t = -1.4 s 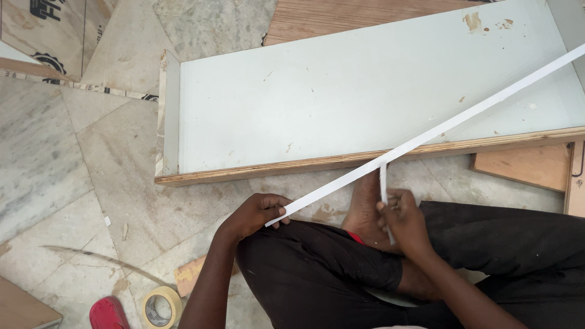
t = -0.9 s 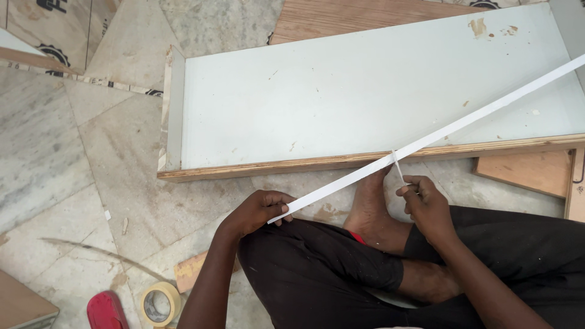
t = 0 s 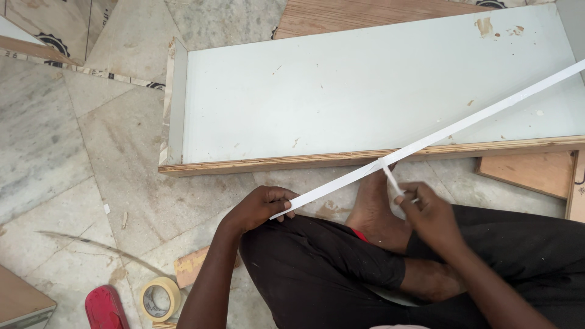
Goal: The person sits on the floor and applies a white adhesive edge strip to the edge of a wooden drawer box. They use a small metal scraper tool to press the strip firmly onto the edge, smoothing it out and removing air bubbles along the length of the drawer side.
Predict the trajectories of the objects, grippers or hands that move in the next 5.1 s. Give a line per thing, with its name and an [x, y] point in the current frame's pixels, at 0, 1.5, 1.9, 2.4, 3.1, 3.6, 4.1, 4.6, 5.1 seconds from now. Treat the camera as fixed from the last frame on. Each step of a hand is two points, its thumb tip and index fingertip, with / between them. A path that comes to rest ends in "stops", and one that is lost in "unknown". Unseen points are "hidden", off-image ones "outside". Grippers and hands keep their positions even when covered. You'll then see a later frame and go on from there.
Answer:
short white scraper strip: [396, 186] [378, 192] [363, 208] [387, 184] [356, 198] [385, 193] [352, 198] [379, 197] [360, 201]
right hand: [395, 202]/[398, 190] [383, 204]/[381, 193] [357, 217]/[366, 206] [393, 201]/[395, 185] [364, 214]/[361, 203] [391, 208]/[391, 193] [361, 215]/[357, 200] [378, 206]/[379, 195] [361, 211]/[361, 202]

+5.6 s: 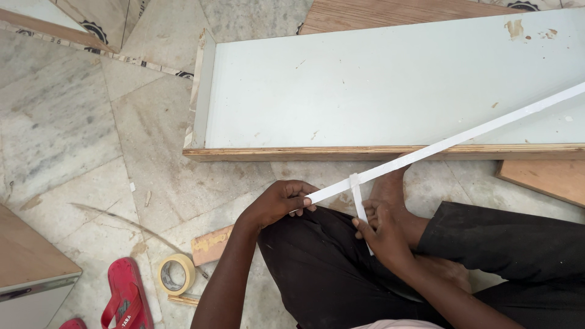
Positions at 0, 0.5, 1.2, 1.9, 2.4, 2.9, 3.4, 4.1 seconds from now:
long white edge strip: [443, 144] [437, 147] [438, 147] [434, 147] [424, 150] [420, 152] stops
short white scraper strip: [361, 211] [387, 198] [347, 205] [363, 206] [353, 217] [365, 202] [335, 209] [364, 210]
left hand: [311, 201]/[317, 194] [308, 209]/[317, 194] [308, 205]/[314, 197] [307, 204]/[312, 195] [305, 205]/[313, 190] [302, 204]/[307, 185] [298, 201]/[305, 183] [291, 196]/[302, 190]
right hand: [356, 220]/[365, 210] [391, 216]/[392, 200] [355, 222]/[353, 208] [369, 215]/[363, 206] [356, 230]/[359, 220] [366, 216]/[367, 204] [343, 224]/[341, 209] [366, 230]/[373, 229]

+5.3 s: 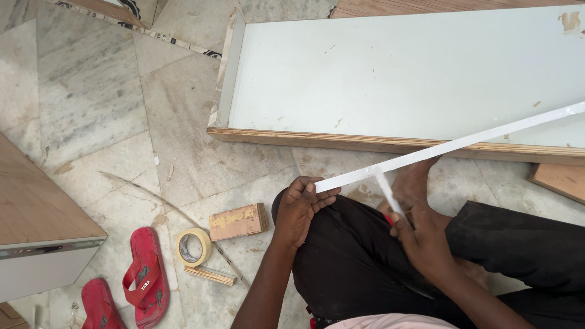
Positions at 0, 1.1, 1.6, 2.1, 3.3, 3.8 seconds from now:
long white edge strip: [450, 146] [447, 147] [449, 148] [458, 144] [469, 143] [471, 142]
short white scraper strip: [392, 200] [357, 206] [367, 203] [377, 205] [406, 193] [440, 181]
right hand: [394, 216]/[397, 208] [355, 223]/[363, 205] [369, 219]/[372, 202] [384, 217]/[381, 205] [409, 207]/[405, 196] [445, 197]/[448, 183]

